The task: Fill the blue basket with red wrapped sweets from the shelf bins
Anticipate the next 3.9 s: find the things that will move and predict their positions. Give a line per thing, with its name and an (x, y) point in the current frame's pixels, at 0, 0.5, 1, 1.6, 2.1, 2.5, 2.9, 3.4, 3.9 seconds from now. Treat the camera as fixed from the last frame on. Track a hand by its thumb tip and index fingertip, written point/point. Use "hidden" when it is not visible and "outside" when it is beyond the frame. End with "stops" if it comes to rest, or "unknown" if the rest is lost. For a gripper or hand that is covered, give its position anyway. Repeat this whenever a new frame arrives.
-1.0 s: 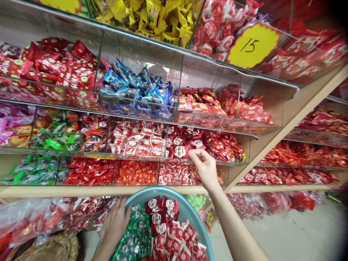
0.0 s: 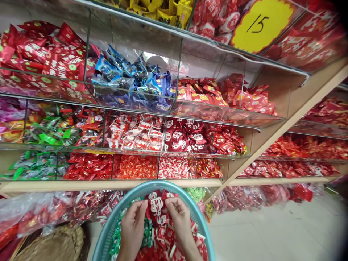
dark red sweet with white label: (157, 206) (162, 221) (164, 241) (160, 222) (173, 220) (160, 228) stops
left hand: (148, 204)/(148, 208) (156, 225)/(156, 225) (162, 229)/(161, 230) (157, 218)/(152, 221) (141, 210)/(138, 209) (140, 211)/(138, 210) (125, 195)/(126, 192) (129, 198)/(129, 191) (129, 198)/(129, 191)
right hand: (167, 201)/(167, 204) (166, 221)/(164, 223) (165, 243)/(162, 245) (169, 218)/(170, 224) (179, 215)/(183, 220) (170, 225)/(170, 227) (178, 200)/(177, 205) (178, 142)/(182, 149) (184, 138)/(186, 142)

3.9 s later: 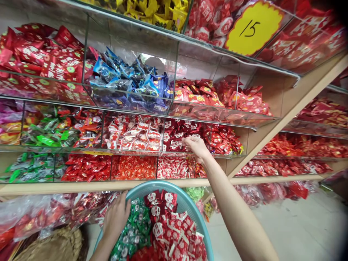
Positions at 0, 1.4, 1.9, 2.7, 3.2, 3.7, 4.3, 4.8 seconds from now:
dark red sweet with white label: (186, 141) (168, 209) stops
dark red sweet with white label: hidden hidden (196, 139) (195, 140) (196, 142) (159, 201) hidden hidden
right hand: (182, 138)/(184, 142) (169, 217)/(170, 226) (197, 157)/(198, 164) (191, 145)/(199, 145) (195, 148)/(201, 149) (162, 206)/(165, 199) (166, 186)/(168, 184) (168, 146)/(172, 152)

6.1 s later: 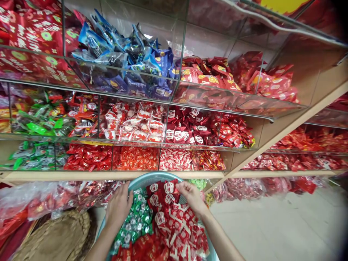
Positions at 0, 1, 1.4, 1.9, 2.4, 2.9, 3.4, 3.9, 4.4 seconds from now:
dark red sweet with white label: (169, 188) (161, 185) stops
dark red sweet with white label: hidden (180, 135) (178, 135) (183, 130) (169, 201) (163, 196) stops
dark red sweet with white label: hidden hidden hidden hidden (179, 136) (179, 136) (179, 136) (174, 132) (174, 173)
right hand: (178, 184)/(179, 192) (174, 178)/(180, 187) (182, 135)/(184, 138) (189, 124)/(189, 129) (173, 194)/(176, 195) (169, 198)/(169, 198) (180, 140)/(182, 145) (178, 132)/(179, 138) (182, 171)/(182, 176)

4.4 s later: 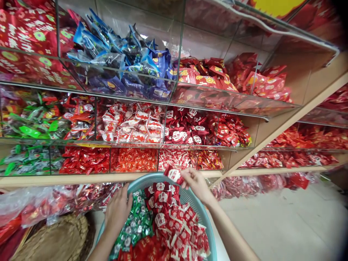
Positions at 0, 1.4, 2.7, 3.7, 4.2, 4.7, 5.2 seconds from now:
dark red sweet with white label: (173, 174) (161, 198) stops
dark red sweet with white label: hidden (197, 138) (180, 191) (172, 188) stops
dark red sweet with white label: hidden hidden hidden hidden (195, 128) (198, 132) (160, 214)
right hand: (182, 171)/(182, 176) (202, 132)/(201, 132) (186, 193)/(190, 198) (193, 164)/(193, 170) (190, 137)/(198, 127) (198, 133)/(204, 125) (163, 220)/(159, 206)

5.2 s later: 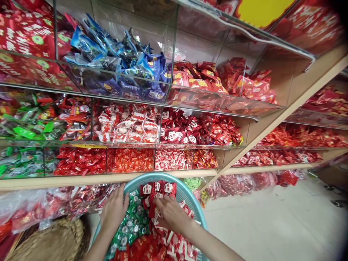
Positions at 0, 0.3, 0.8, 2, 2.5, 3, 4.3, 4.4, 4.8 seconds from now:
dark red sweet with white label: hidden hidden (174, 135) (171, 135) (181, 132) (161, 199) (163, 224) (169, 221) (169, 202)
left hand: (126, 193)/(124, 185) (127, 193)/(124, 184) (126, 193)/(124, 184) (126, 193)/(124, 185) (125, 193)/(124, 184) (156, 198)/(156, 194) (158, 211)/(158, 210) (156, 209)/(156, 205) (143, 200)/(143, 197)
right hand: (159, 218)/(155, 205) (156, 220)/(155, 215) (161, 191)/(159, 186) (168, 136)/(173, 126) (178, 135)/(185, 125) (166, 192)/(172, 191) (174, 215)/(173, 221) (180, 213)/(179, 218) (175, 196)/(176, 200)

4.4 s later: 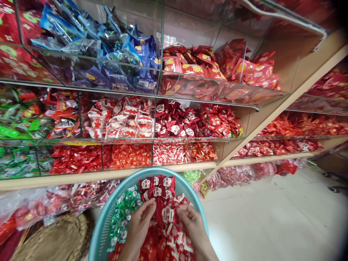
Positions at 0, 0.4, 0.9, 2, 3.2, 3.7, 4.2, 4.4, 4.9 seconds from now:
dark red sweet with white label: (145, 184) (145, 184) (145, 184) (145, 184) (145, 184) (145, 184) (145, 184) (140, 190) (140, 190)
dark red sweet with white label: (167, 215) (167, 196) (172, 196) (168, 191) stops
dark red sweet with white label: hidden hidden hidden hidden (189, 127) (189, 127) (191, 125) (182, 133) (151, 180)
left hand: (154, 204)/(154, 200) (140, 196)/(141, 193) (153, 205)/(164, 194) (170, 212)/(175, 196) (130, 185)/(127, 177) (130, 185)/(128, 177) (136, 190)/(136, 188) (143, 197)/(143, 200) (146, 199)/(145, 202)
right hand: (178, 207)/(178, 212) (174, 190)/(175, 194) (178, 191)/(179, 195) (172, 191)/(173, 188) (186, 132)/(189, 129) (185, 134)/(190, 128) (189, 130)/(194, 125) (177, 143)/(183, 138) (156, 181)/(151, 175)

